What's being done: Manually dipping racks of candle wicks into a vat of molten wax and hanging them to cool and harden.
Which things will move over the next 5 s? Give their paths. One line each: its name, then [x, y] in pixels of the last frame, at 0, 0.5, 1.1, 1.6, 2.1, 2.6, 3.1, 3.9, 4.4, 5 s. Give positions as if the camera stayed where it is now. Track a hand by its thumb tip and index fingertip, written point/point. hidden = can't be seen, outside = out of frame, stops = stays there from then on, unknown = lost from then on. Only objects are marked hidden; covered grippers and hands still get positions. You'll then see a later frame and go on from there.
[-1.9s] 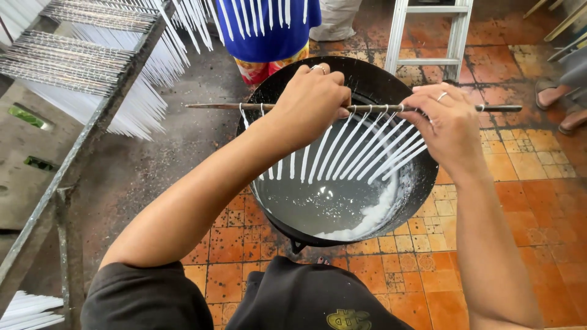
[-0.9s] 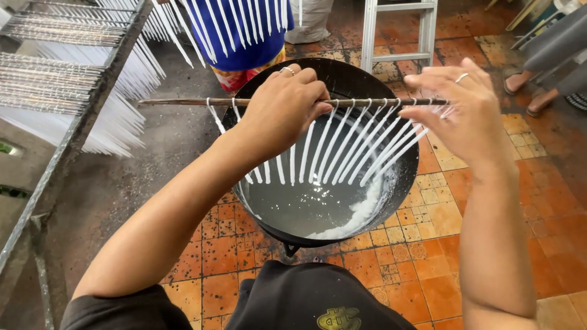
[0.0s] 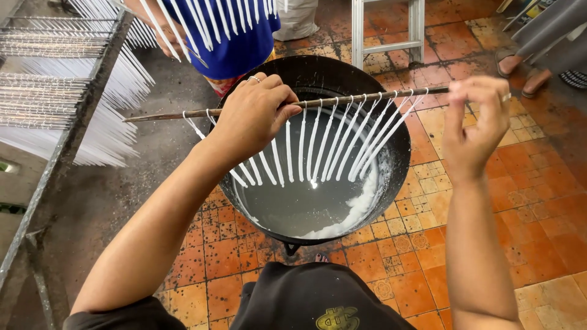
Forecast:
wooden rod with wax-coated wicks: [305, 128] [301, 140] [305, 168] [312, 157] [319, 139] [327, 141] [331, 142] [327, 141] [323, 139] [322, 140]
left hand: [300, 108]/[294, 104] [298, 129]/[292, 128] [301, 170]/[296, 169] [308, 156]/[302, 155] [317, 121]/[306, 117] [322, 118]/[310, 117] [321, 118]/[309, 122] [316, 121]/[309, 122] stops
right hand: [456, 97]/[452, 101] [341, 201]/[346, 204] [341, 200]/[348, 210] [343, 208]/[351, 215] [350, 215]/[350, 218] [346, 216]/[349, 219] stops

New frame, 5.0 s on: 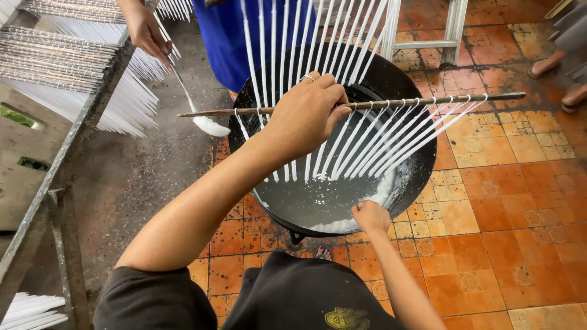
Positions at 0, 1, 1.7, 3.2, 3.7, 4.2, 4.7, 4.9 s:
wooden rod with wax-coated wicks: [353, 128] [348, 152] [345, 154] [345, 160] [329, 139] [322, 116] [319, 160] [320, 165]
left hand: [348, 107]/[339, 109] [342, 142]/[335, 141] [341, 146]/[334, 146] [338, 152]/[333, 153] [327, 124]/[323, 124] [319, 121]/[317, 120] [317, 166]/[314, 165] [316, 170]/[315, 169]
right hand: [355, 210]/[359, 216] [354, 209]/[359, 212] [354, 210]/[360, 214] [355, 206]/[359, 212] [355, 207]/[358, 217] [355, 196]/[363, 212] stops

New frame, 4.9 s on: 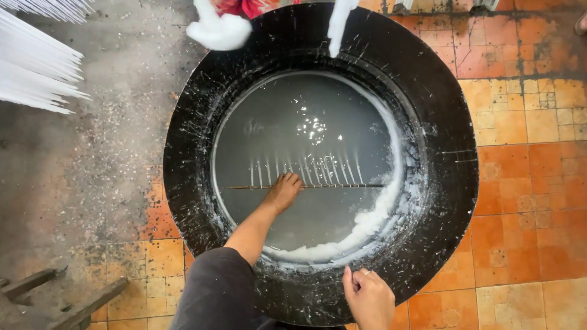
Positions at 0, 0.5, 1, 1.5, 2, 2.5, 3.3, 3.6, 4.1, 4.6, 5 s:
wooden rod with wax-coated wicks: [306, 181] [311, 180] [324, 203] outside outside hidden hidden outside [331, 202] [315, 193] [318, 197]
left hand: [302, 188]/[299, 185] [306, 190]/[303, 185] [318, 204]/[311, 199] [362, 319]/[345, 301] unknown
right hand: [348, 270]/[357, 294] [347, 274]/[356, 297] [346, 284]/[356, 305] [347, 276]/[350, 286] [349, 292]/[358, 322] [348, 298]/[358, 326] [349, 293]/[358, 324] [346, 288]/[356, 318] [345, 285]/[350, 297] [346, 283]/[359, 313] [345, 283]/[359, 312]

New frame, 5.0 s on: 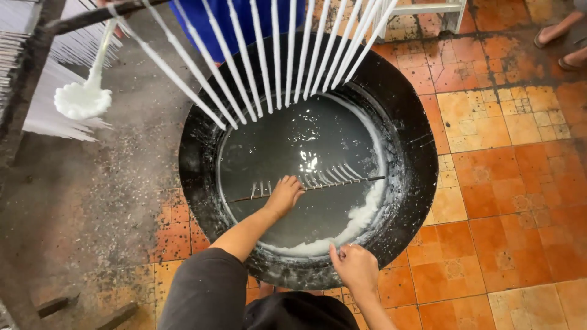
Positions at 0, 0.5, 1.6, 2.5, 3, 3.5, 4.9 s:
wooden rod with wax-coated wicks: [308, 184] [313, 185] [366, 282] outside outside outside [296, 173]
left hand: [303, 191]/[301, 189] [307, 188]/[302, 184] [453, 236]/[390, 222] unknown
right hand: [333, 246]/[346, 269] [328, 254]/[343, 269] [327, 257]/[343, 280] [331, 249]/[338, 254] [330, 257]/[339, 261] [330, 253]/[342, 278] [325, 254]/[342, 272]

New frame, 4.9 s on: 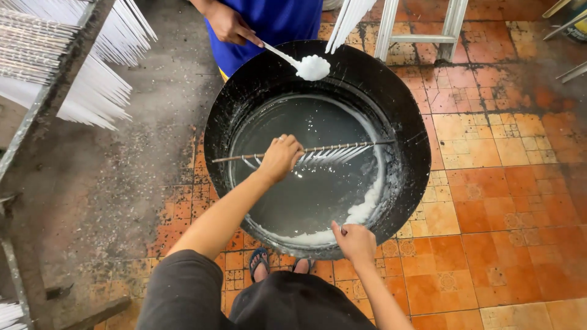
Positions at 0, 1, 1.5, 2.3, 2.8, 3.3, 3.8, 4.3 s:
wooden rod with wax-coated wicks: [309, 154] [320, 152] [341, 157] outside outside outside outside outside
left hand: [303, 154]/[299, 151] [322, 137]/[311, 135] [338, 134]/[327, 127] unknown
right hand: [332, 226]/[346, 244] [337, 226]/[344, 244] [333, 232]/[341, 237] [244, 250]/[250, 251] unknown

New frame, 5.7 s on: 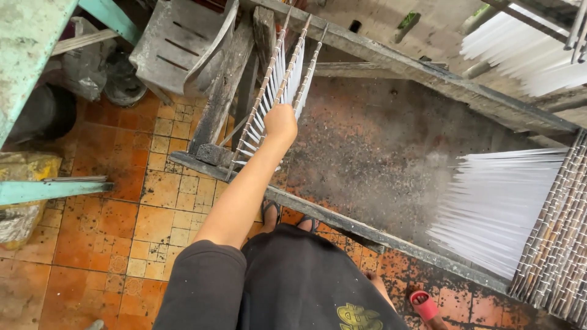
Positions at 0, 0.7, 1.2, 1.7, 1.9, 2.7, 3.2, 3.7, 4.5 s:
wooden rod with wax-coated wicks: hidden hidden hidden hidden hidden hidden [551, 216] [542, 208] [529, 200]
left hand: [291, 118]/[288, 120] [271, 159]/[266, 162] [262, 196]/[254, 190] [256, 199]/[254, 190] [255, 199]/[253, 189] [282, 203]/[275, 200] [450, 249]/[446, 243] [534, 227]/[519, 226] [511, 213]/[502, 209]

